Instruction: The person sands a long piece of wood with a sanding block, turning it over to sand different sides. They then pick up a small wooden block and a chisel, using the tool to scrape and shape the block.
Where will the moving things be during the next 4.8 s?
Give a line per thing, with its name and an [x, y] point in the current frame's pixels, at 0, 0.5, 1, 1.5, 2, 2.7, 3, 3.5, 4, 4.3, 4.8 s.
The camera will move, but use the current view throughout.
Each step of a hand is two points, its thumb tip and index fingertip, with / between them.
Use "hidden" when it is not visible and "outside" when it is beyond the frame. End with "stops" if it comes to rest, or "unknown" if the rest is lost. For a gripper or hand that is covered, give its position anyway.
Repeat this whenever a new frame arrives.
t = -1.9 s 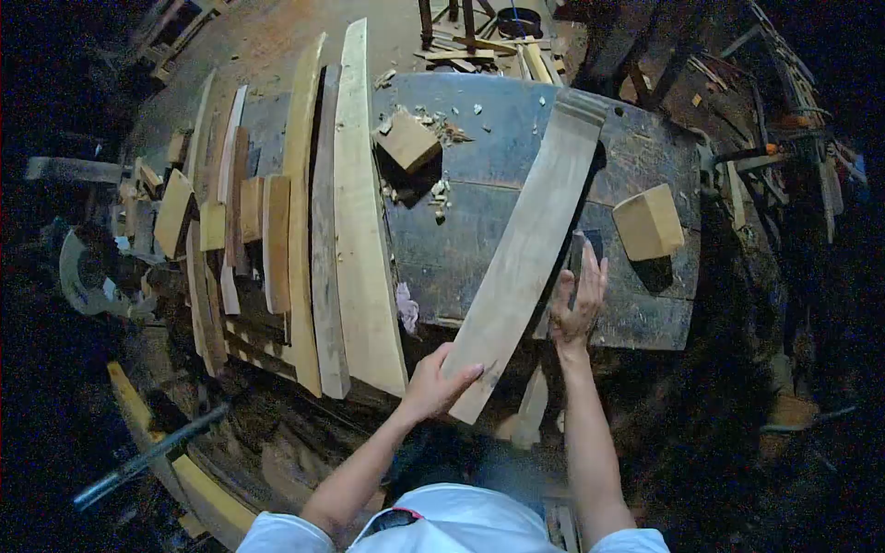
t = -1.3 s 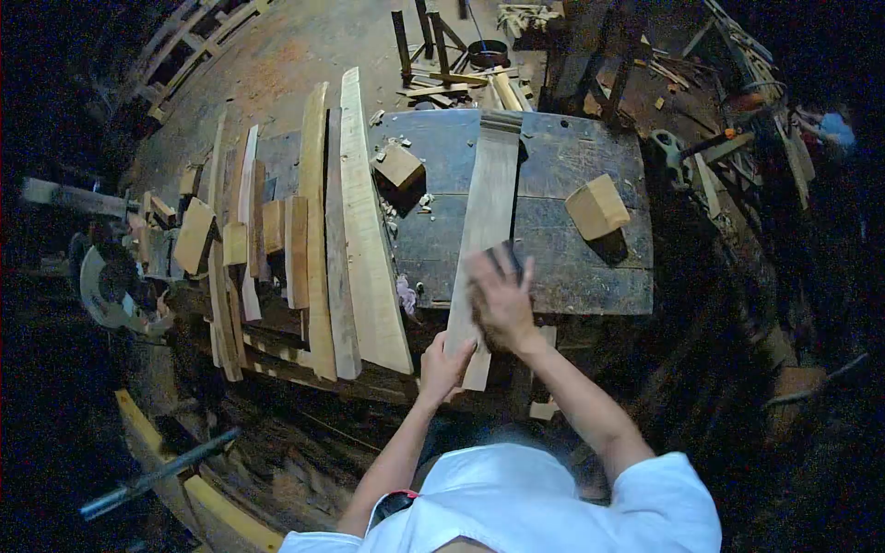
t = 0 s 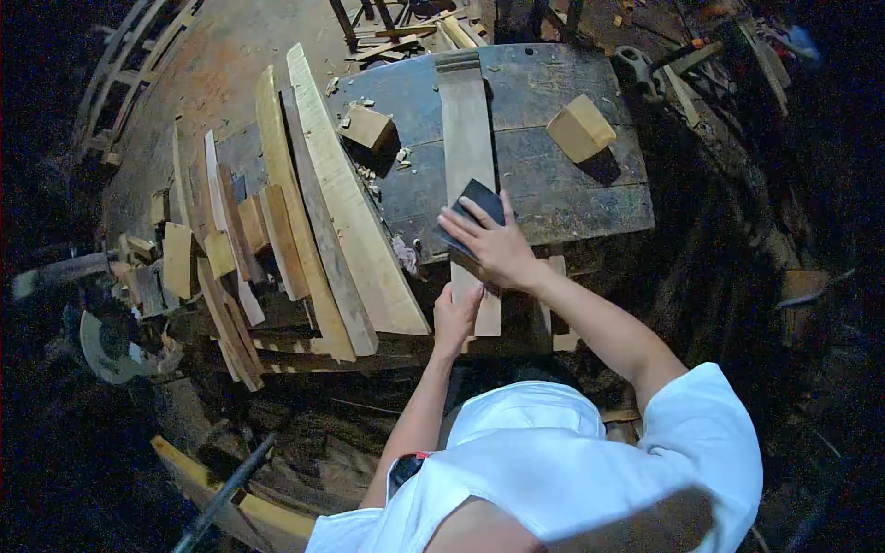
long grey-brown board with carved end: [469, 173] [469, 165] [469, 194] [478, 204] [414, 181] [396, 187] stops
black sandpaper sheet: [473, 212] [481, 186] [527, 127] [578, 215] [537, 217] [438, 217] [446, 217] stops
wood-handled chisel: [239, 187] [239, 187] hidden hidden hidden hidden [262, 229] [267, 291] [308, 280] [365, 276] [401, 295]
left hand: [478, 286]/[470, 287] [477, 285]/[470, 284] [473, 284]/[474, 284] [476, 293]/[488, 286] [423, 277]/[417, 261] [301, 307]/[295, 297] [267, 270]/[242, 269] [258, 337]/[252, 316] [287, 349]/[271, 329] [262, 278]/[251, 263] [259, 239]/[246, 223]
right hand: [468, 239]/[443, 207] [465, 218]/[444, 182] [505, 122]/[513, 102] [570, 229]/[581, 201] [531, 248]/[535, 213] [398, 267]/[418, 217] [430, 284]/[453, 246] [323, 301]/[331, 290] [303, 339]/[309, 311] [365, 346]/[369, 311] [405, 361]/[410, 329]

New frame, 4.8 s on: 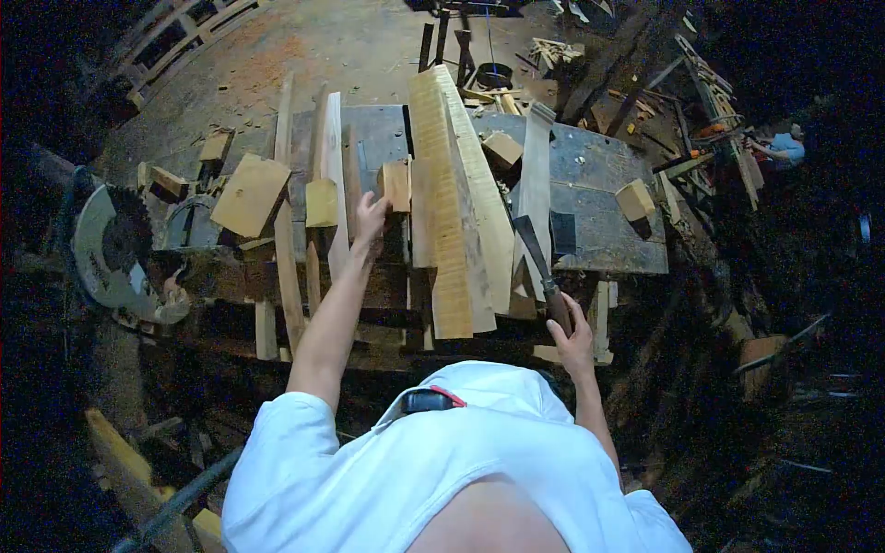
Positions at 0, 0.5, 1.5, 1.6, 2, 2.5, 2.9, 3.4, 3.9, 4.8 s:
wood-handled chisel: [545, 274] [540, 273] [539, 292] [538, 294] [536, 294] [513, 288] [517, 289] [537, 287] [550, 302] [698, 269]
reddish-brown wooden block: [396, 187] [426, 230] [383, 217] [391, 213] stops
small yellow wooden block: [321, 203] [321, 203] [321, 203] [321, 203] [322, 199] [330, 200] [370, 221] [450, 246] [457, 254] [508, 258]
left hand: [388, 202]/[370, 185] [432, 259]/[423, 213] [401, 219]/[368, 208] [396, 215]/[370, 200] [340, 205]/[313, 196] [332, 211]/[322, 205] [353, 242]/[358, 226] [429, 272]/[424, 229] [433, 265]/[434, 243] [499, 247]/[495, 240]
right hand: [551, 322]/[562, 294] [545, 321]/[555, 293] [549, 337]/[557, 311] [549, 338]/[557, 312] [544, 336]/[552, 312] [529, 331]/[537, 307] [529, 332]/[537, 309] [544, 332]/[550, 313] [557, 343]/[562, 324] [728, 284]/[732, 280]

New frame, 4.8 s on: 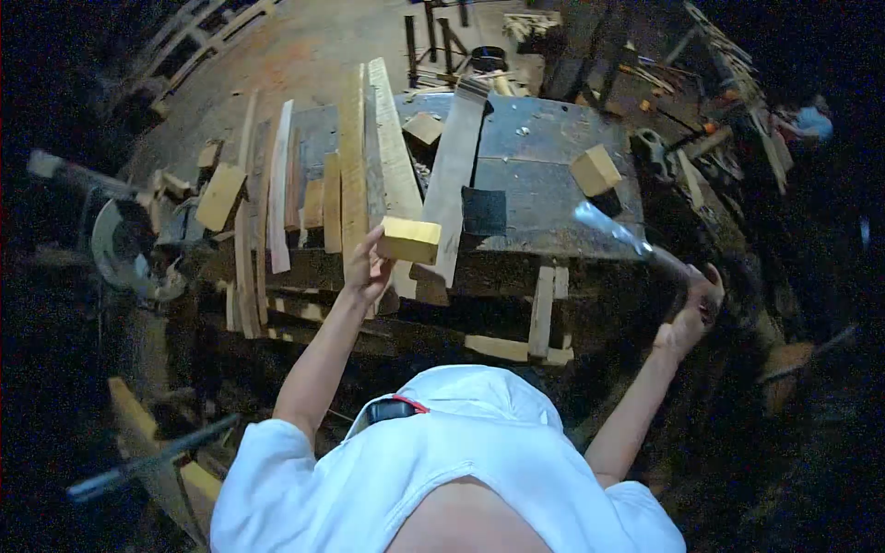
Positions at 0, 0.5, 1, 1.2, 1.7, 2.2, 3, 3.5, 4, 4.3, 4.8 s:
wood-handled chisel: [644, 249] [676, 290] [673, 230] [672, 234] [690, 255] [693, 258] [678, 238] [678, 234] [676, 242] [660, 250] [506, 260]
small yellow wooden block: [409, 241] hidden hidden hidden [550, 211] [540, 213] [550, 214] [554, 219] [547, 221] [547, 221] [540, 217]
tan wooden block: [423, 130] [423, 130] [424, 126] [417, 108] [557, 211] stops
left hand: [377, 229]/[389, 222] [421, 138]/[406, 119] [428, 141]/[412, 119] [420, 129]/[407, 99] [546, 226]/[549, 187] [541, 168]/[526, 180] [548, 242]/[543, 172] [549, 249]/[550, 179] [549, 215]/[533, 193] [542, 223]/[536, 188] [524, 303]/[518, 268]
right hand: [692, 272]/[704, 266] [704, 252]/[697, 256] [666, 215]/[665, 220] [664, 216]/[662, 222] [679, 236]/[680, 242] [689, 239]/[684, 245] [674, 223]/[669, 227] [675, 220]/[669, 223] [674, 225]/[667, 229] [672, 226]/[665, 230] [484, 264]/[481, 251]

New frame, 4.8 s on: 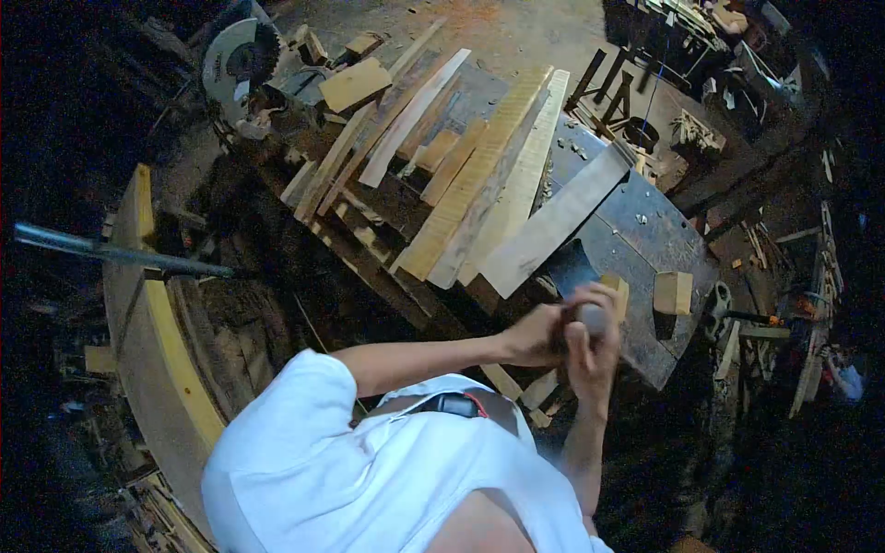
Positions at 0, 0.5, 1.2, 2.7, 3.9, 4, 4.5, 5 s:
wood-handled chisel: [584, 319] [284, 243] [220, 136] [695, 282] [598, 233] [603, 233] [637, 220] [653, 213]
short curved wooden stick: [454, 162] [454, 162] [511, 188] [657, 352] [635, 307] [637, 299] [655, 268] [634, 257]
left hand: [565, 360]/[580, 331] [271, 243]/[277, 231] [143, 167]/[164, 172] [713, 264]/[707, 266] [597, 147]/[611, 182] [605, 147]/[616, 181] [656, 143]/[651, 174] [664, 144]/[671, 174]
right hand: [579, 315]/[577, 300] [425, 184]/[462, 174] [500, 223]/[493, 209] [645, 370]/[634, 367] [621, 319]/[619, 321] [623, 314]/[624, 316] [643, 289]/[647, 285] [633, 290]/[633, 278]

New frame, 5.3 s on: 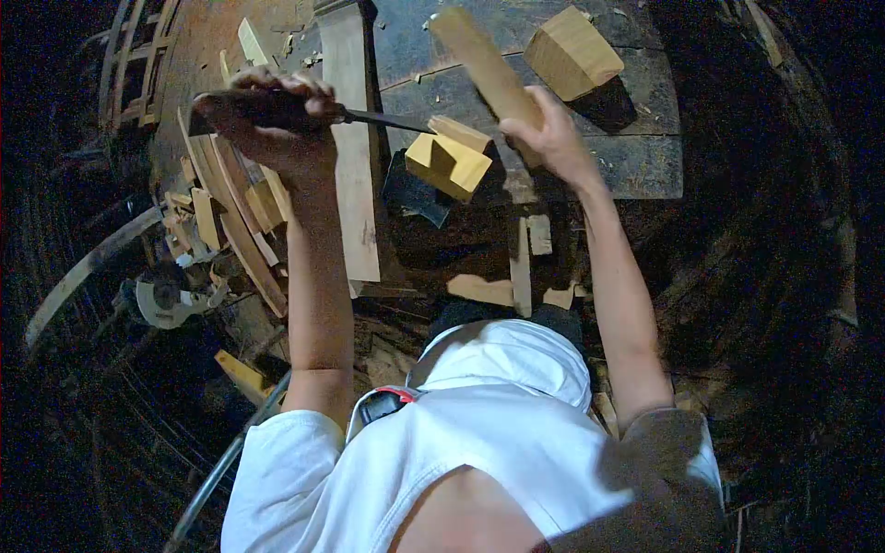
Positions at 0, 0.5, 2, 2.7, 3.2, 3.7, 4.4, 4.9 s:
wood-handled chisel: [325, 112] [338, 120] [354, 154] [354, 145] [352, 155] [332, 185] [312, 146] [315, 156]
short curved wooden stick: [489, 76] [521, 98] [189, 268] [222, 254] [184, 316] [498, 101] [516, 111] [516, 111]
left hand: [191, 122]/[267, 80] [237, 120]/[304, 88] [378, 136]/[367, 118] [393, 135]/[383, 113] [354, 140]/[356, 107] [361, 154]/[360, 150] [256, 137]/[266, 136] [296, 132]/[297, 132]
right hand: [500, 127]/[511, 100] [535, 144]/[545, 125] [340, 323]/[235, 275] [320, 291]/[228, 260] [308, 343]/[197, 355] [519, 142]/[532, 93] [457, 187]/[477, 147] [458, 186]/[477, 148]

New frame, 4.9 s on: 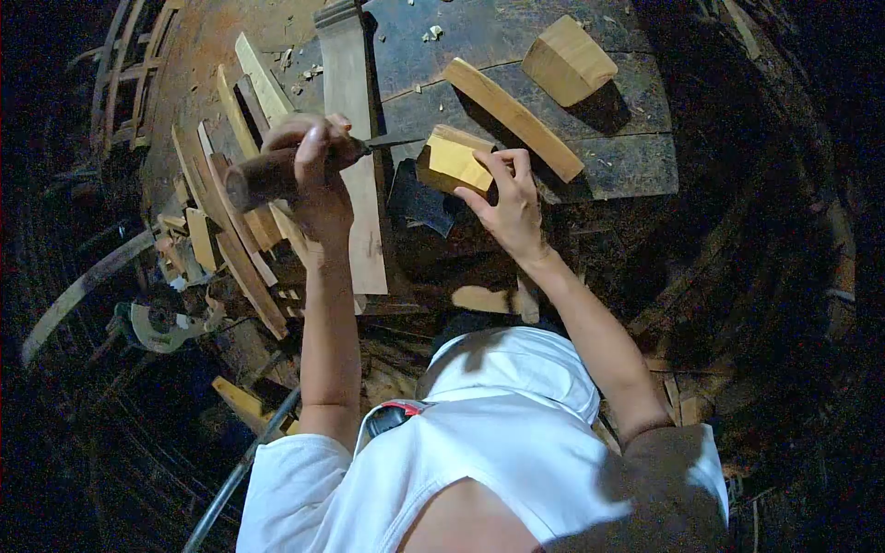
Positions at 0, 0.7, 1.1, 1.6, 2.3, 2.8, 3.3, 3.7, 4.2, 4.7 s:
wood-handled chisel: [329, 156] [339, 148] [346, 146] [351, 147] [352, 145] [354, 150] [373, 144] [359, 142] [329, 142] [294, 175]
short curved wooden stick: [516, 118] [516, 118] [516, 118] [516, 118] [504, 111] [163, 197] [226, 224] [382, 85] [526, 127] [526, 127]
left hand: [311, 131]/[310, 132] [360, 109]/[362, 119] [378, 109]/[374, 109] [392, 97]/[395, 112] [393, 114]/[382, 111] [386, 127]/[388, 130] [412, 125]/[399, 123] [390, 124]/[388, 125] [301, 115]/[299, 120] [239, 166]/[252, 172]
right hand: [463, 193]/[480, 154] [467, 191]/[484, 153] [469, 192]/[484, 150] [470, 190]/[483, 152] [534, 153]/[542, 111] [337, 264]/[254, 193] [371, 263]/[243, 214] [465, 179]/[449, 95] [492, 182]/[506, 136] [472, 211]/[479, 161]

